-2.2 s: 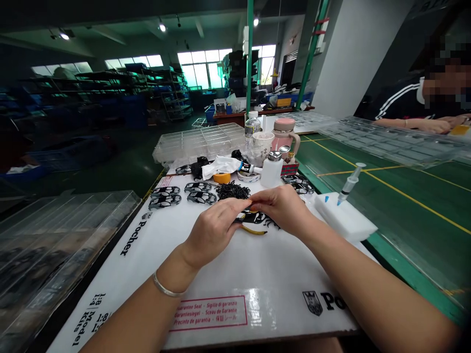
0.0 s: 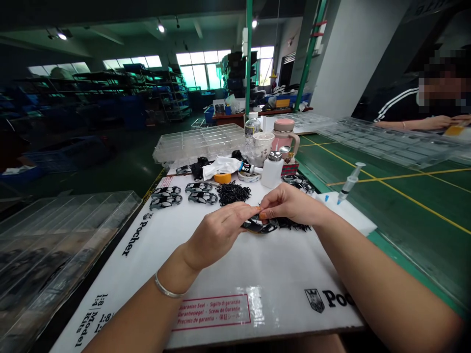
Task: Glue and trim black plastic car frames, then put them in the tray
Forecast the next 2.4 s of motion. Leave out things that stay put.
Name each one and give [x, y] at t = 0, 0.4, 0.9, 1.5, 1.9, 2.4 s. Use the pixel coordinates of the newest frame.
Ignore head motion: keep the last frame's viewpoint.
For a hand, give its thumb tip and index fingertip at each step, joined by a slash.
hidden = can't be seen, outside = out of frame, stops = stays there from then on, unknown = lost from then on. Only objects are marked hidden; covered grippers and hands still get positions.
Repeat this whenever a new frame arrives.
right hand: [261, 218]/[259, 218] [263, 216]/[259, 218] [261, 216]/[255, 216] [260, 215]/[255, 216] [259, 214]/[257, 216] [266, 191]/[259, 200]

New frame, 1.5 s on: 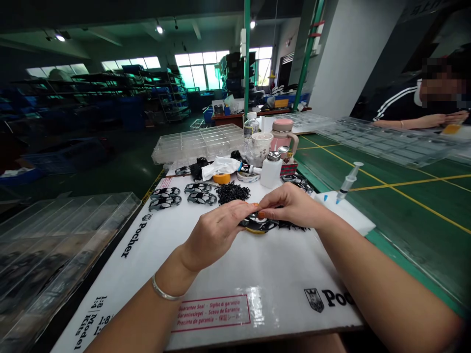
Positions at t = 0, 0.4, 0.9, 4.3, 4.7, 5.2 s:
glue syringe with blue tip: [350, 180] [350, 180] [350, 180] [345, 180] [344, 148] [335, 206]
left hand: [246, 225]/[258, 209] [245, 223]/[255, 207] [244, 224]/[256, 207] [258, 215]/[263, 217] [267, 232]/[264, 216] [270, 239]/[264, 216]
right hand: [259, 216]/[255, 216] [258, 214]/[256, 216] [265, 191]/[258, 201] [332, 186]/[332, 174] [322, 168]/[330, 145] [385, 182]/[334, 223]

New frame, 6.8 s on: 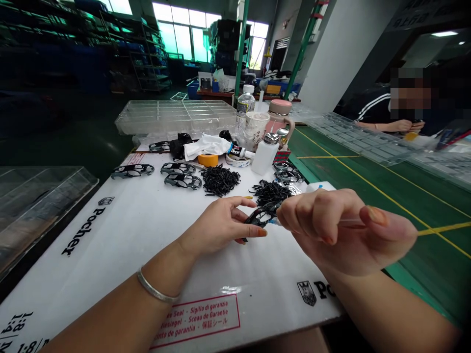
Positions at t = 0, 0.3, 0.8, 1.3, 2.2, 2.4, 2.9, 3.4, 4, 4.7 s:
black plastic car frame: [262, 215] [262, 214] [262, 214] [262, 214] [263, 213] [263, 213] [263, 215] [286, 234] [289, 232] [291, 234]
glue syringe with blue tip: [331, 222] [331, 221] [333, 222] [334, 221] [337, 220] [336, 222] [365, 170] [383, 180] [365, 196] [366, 200]
left hand: [270, 233]/[259, 206] [269, 234]/[259, 206] [269, 232]/[259, 205] [269, 232]/[258, 205] [269, 232]/[258, 205] [269, 231]/[259, 204] [263, 237]/[258, 203] [265, 232]/[274, 231] [273, 231]/[277, 237] [273, 231]/[279, 236]
right hand: [390, 214]/[343, 244] [385, 216]/[345, 244] [391, 216]/[347, 245] [392, 214]/[349, 242] [394, 210]/[349, 240] [388, 212]/[346, 242] outside/[392, 155] outside/[402, 186] [428, 154]/[396, 210] [426, 159]/[391, 213]

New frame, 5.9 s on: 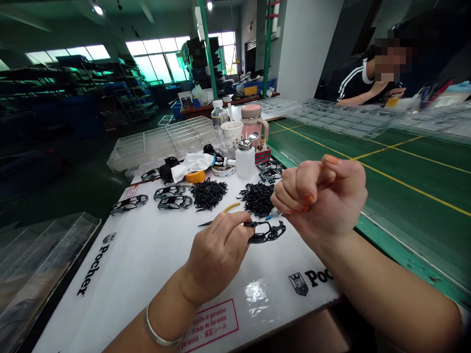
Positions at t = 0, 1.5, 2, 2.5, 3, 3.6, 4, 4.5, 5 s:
black plastic car frame: [263, 231] [221, 199] [208, 197] [209, 200] [202, 197] [209, 194] [211, 193] [213, 195] [219, 196]
glue syringe with blue tip: [302, 193] [323, 163] stops
left hand: [249, 233]/[250, 236] [217, 206]/[217, 206] [208, 199]/[209, 201] [211, 201]/[210, 203] [204, 198]/[204, 199] [209, 199]/[207, 199] [210, 198]/[208, 199] [217, 204]/[209, 198] [222, 207]/[209, 194]
right hand: [324, 153]/[321, 204] [288, 207]/[281, 209] [290, 199]/[285, 201] [281, 201]/[280, 204] [247, 194]/[240, 189] [245, 184]/[242, 180] [243, 185]/[238, 181] [239, 185]/[235, 181] [235, 199]/[234, 200]

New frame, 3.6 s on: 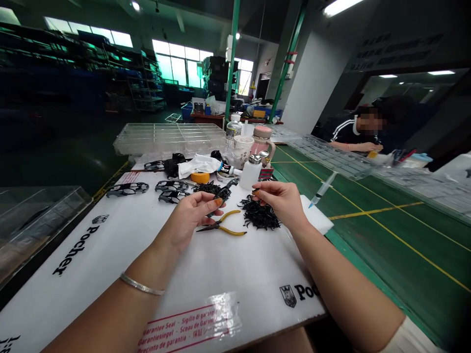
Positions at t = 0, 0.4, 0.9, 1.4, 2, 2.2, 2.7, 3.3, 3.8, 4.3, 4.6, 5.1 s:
black plastic car frame: [222, 194] [224, 194] [226, 196] [230, 198] [228, 205] [228, 206] [231, 208] [230, 211] [227, 209] [227, 211] [223, 208] [225, 207]
left hand: [224, 198]/[217, 199] [225, 198]/[218, 199] [230, 205]/[220, 198] [233, 208]/[219, 195] [238, 216]/[222, 194] [237, 217]/[222, 194] [238, 221]/[222, 192] [238, 223]/[221, 190] [239, 220]/[219, 186] [237, 225]/[222, 182] [235, 220]/[218, 181] [235, 218]/[217, 183]
right hand: [255, 193]/[252, 188] [254, 193]/[248, 189] [253, 192]/[249, 188] [250, 203]/[249, 203] [241, 205]/[239, 209] [241, 206]/[237, 211] [239, 212]/[236, 216] [239, 214]/[237, 218] [241, 210]/[234, 215] [243, 213]/[236, 221] [241, 210]/[235, 217] [239, 209]/[231, 210]

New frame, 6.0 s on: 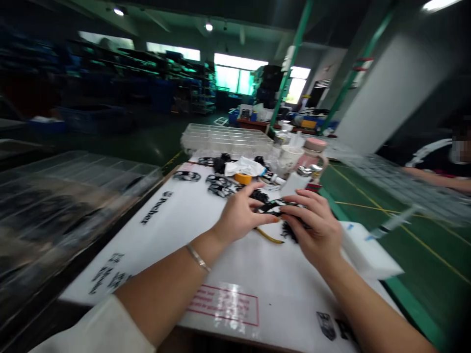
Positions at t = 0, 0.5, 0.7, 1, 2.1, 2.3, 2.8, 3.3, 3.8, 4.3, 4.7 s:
black plastic car frame: [270, 206] [273, 208] [271, 209] [268, 213] [268, 213] [267, 212] [267, 212] [266, 213] [275, 206] [283, 222] [280, 204]
left hand: [279, 220]/[264, 184] [280, 215]/[264, 191] [279, 219]/[263, 191] [278, 225]/[262, 190] [279, 225]/[262, 190] [279, 224]/[262, 190] [278, 223]/[261, 191] [277, 225]/[265, 190] [282, 214]/[263, 188] [284, 214]/[276, 205] [281, 215]/[264, 189]
right hand: [285, 213]/[277, 210] [288, 211]/[280, 214] [282, 213]/[278, 215] [278, 216]/[275, 220] [280, 220]/[276, 223] [279, 218]/[277, 221] [279, 218]/[273, 218] [280, 217]/[273, 223] [289, 211]/[279, 208] [302, 216]/[288, 217] [303, 203]/[306, 200]

